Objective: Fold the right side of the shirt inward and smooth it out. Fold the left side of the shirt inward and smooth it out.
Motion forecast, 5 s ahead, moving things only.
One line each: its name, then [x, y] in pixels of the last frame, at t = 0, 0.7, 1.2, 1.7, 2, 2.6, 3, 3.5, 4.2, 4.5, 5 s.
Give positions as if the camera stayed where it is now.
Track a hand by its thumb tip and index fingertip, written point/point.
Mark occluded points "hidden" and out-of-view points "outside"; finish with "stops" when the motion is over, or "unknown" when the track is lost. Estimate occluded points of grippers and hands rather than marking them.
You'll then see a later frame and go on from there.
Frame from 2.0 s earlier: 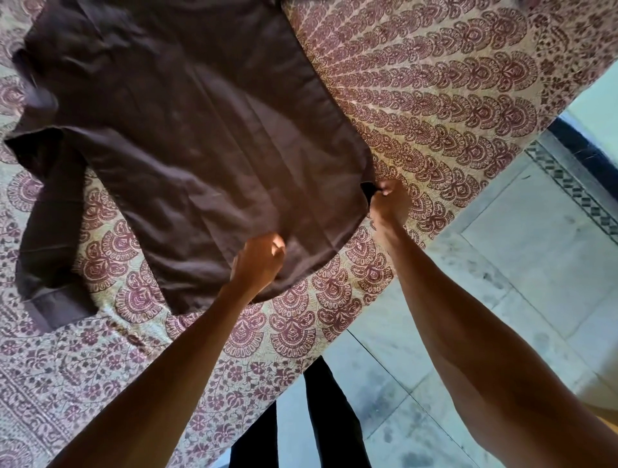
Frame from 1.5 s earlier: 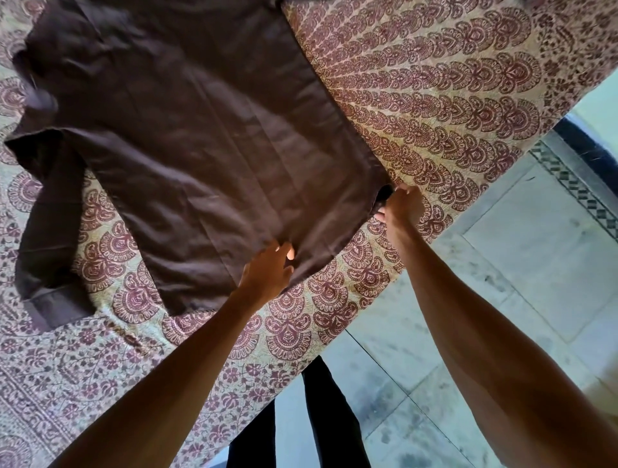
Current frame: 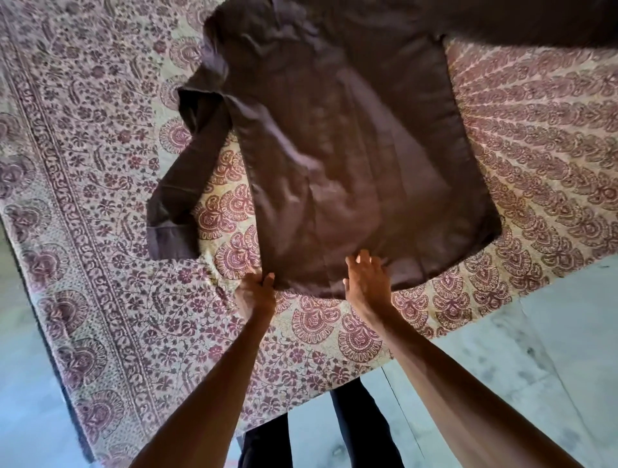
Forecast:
dark brown long-sleeved shirt: [348, 130] [329, 119] [323, 108] [323, 103] [313, 93] [290, 84] [273, 88] [223, 76] [219, 70] [195, 57] [278, 77]
left hand: [269, 275]/[265, 283] [227, 177]/[222, 158] [176, 125]/[170, 116] [194, 110]/[187, 98] [128, 92]/[118, 68] [88, 128]/[102, 138] [112, 175]/[107, 166] [58, 193]/[42, 173] [20, 134]/[12, 138] outside [125, 101]/[115, 81]
right hand: [347, 284]/[350, 262] [282, 180]/[283, 171] [232, 118]/[235, 117] [213, 86]/[205, 76] [225, 76]/[216, 70] [184, 118]/[158, 95] [139, 120]/[128, 117] [147, 137]/[131, 126] [135, 107]/[133, 99] [120, 108]/[115, 95] [165, 81]/[159, 66]

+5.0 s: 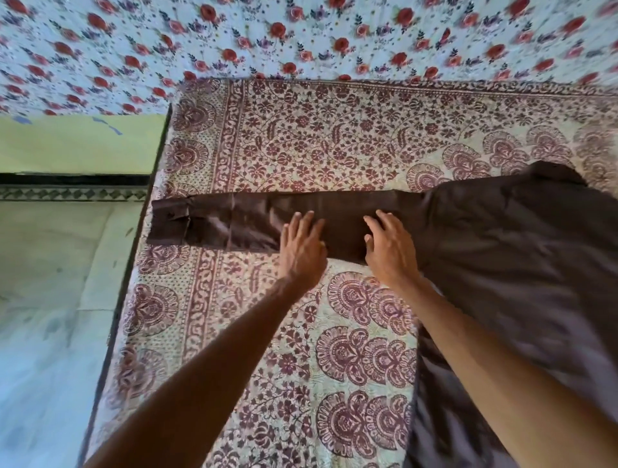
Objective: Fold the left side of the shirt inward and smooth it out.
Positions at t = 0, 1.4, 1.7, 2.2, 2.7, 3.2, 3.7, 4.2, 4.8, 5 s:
dark brown long-sleeved shirt: [536, 328] [425, 279] [392, 281] [409, 288] [442, 287] [483, 308] [540, 336] [501, 316] [496, 324] [496, 324]
left hand: [322, 241]/[320, 216] [210, 223]/[189, 204] [174, 214]/[147, 219] [162, 228]/[133, 223] [247, 235]/[234, 209] [240, 239]/[239, 206] [403, 236]/[400, 209] [256, 223]/[232, 203] [255, 244]/[243, 220] [325, 289]/[327, 260]
right hand: [371, 237]/[370, 219] [250, 241]/[256, 212] [231, 237]/[234, 213] [256, 238]/[262, 214] [288, 235]/[302, 208] [332, 231]/[344, 208] [408, 240]/[417, 219] [330, 244]/[335, 218] [318, 254]/[323, 230] [388, 291]/[389, 278]

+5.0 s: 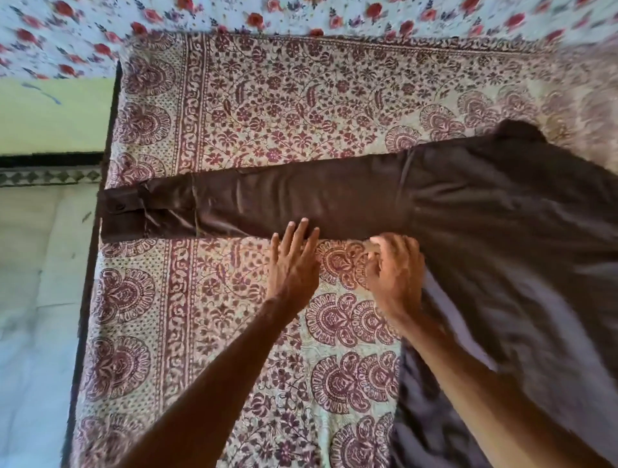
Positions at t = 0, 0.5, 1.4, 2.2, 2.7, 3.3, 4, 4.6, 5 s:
dark brown long-sleeved shirt: [521, 299] [550, 336] [542, 301] [601, 323] [593, 323] outside outside outside outside
left hand: [313, 258]/[313, 229] [334, 265]/[339, 242] [429, 156]/[414, 149] [560, 163]/[542, 170] [569, 178]/[551, 169] [523, 355]/[526, 341] outside/[527, 448] outside outside
right hand: [376, 255]/[377, 242] [410, 309]/[412, 314] [413, 275]/[421, 278] [540, 303]/[538, 306] [553, 308]/[549, 314] [542, 413]/[561, 441] outside outside outside

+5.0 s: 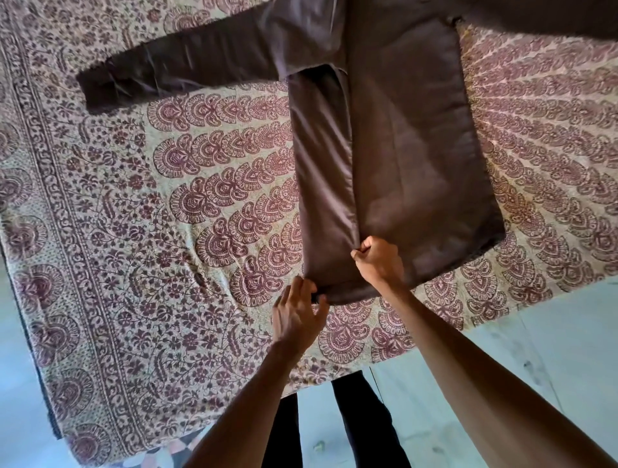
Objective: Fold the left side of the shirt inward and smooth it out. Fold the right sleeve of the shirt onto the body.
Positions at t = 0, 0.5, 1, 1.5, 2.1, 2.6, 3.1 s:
dark brown long-sleeved shirt: [386, 121] [385, 115] [380, 114] [377, 100] [358, 66] [372, 79] [389, 80]
left hand: [320, 296]/[313, 294] [324, 253]/[320, 244] [295, 147]/[295, 139] [231, 62]/[202, 24] [237, 40]/[243, 61] [277, 45]/[286, 50] [321, 31]/[339, 36]
right hand: [353, 251]/[359, 253] [351, 241]/[362, 241] [350, 152]/[355, 154] [281, 71]/[287, 89] [233, 39]/[235, 70] [302, 89]/[305, 96] [361, 98]/[369, 74]

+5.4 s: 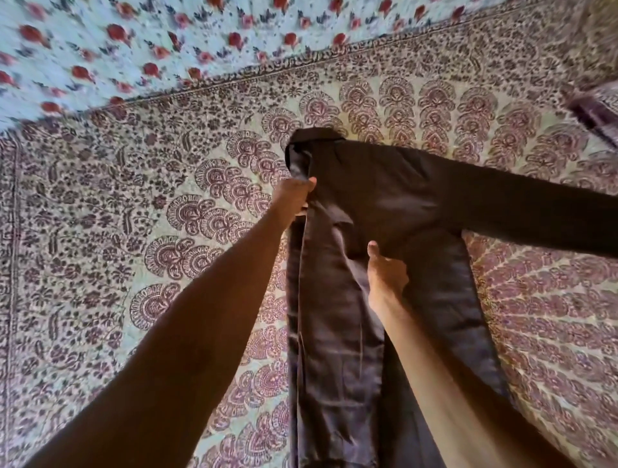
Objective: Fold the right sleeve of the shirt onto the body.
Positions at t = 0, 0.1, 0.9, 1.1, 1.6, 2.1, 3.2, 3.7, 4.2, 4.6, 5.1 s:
dark brown long-sleeved shirt: [381, 314] [382, 310] [379, 303] [379, 304] [377, 300] [377, 301] [375, 312] [377, 310] [376, 303] [375, 299] [377, 304]
left hand: [315, 178]/[314, 192] [300, 179]/[294, 190] [275, 176]/[267, 154] [281, 179]/[296, 159] [272, 167]/[258, 150] [280, 186]/[263, 190] [262, 271]/[270, 277] [264, 213]/[258, 187] [270, 182]/[281, 176] [281, 180]/[275, 161] [291, 233]/[274, 233]

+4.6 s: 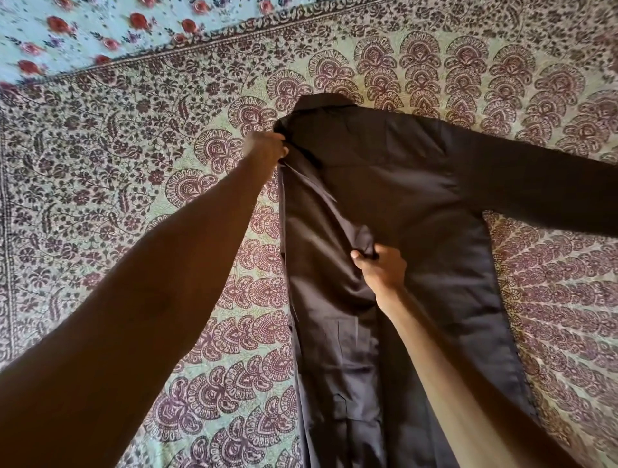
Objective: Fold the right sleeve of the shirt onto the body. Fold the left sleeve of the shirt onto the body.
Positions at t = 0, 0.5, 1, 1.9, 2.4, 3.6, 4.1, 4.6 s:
dark brown long-sleeved shirt: [389, 285] [393, 291] [396, 312] [411, 367] [399, 339] [408, 268] [372, 287] [346, 289]
left hand: [289, 154]/[283, 132] [301, 214]/[281, 213] [323, 370]/[313, 365] outside [396, 401]/[397, 396] unknown
right hand: [352, 251]/[363, 263] [352, 268]/[360, 281] [363, 351]/[373, 366] outside [473, 415]/[476, 410] [469, 241]/[472, 225] [372, 259]/[381, 227] [329, 261]/[338, 229]

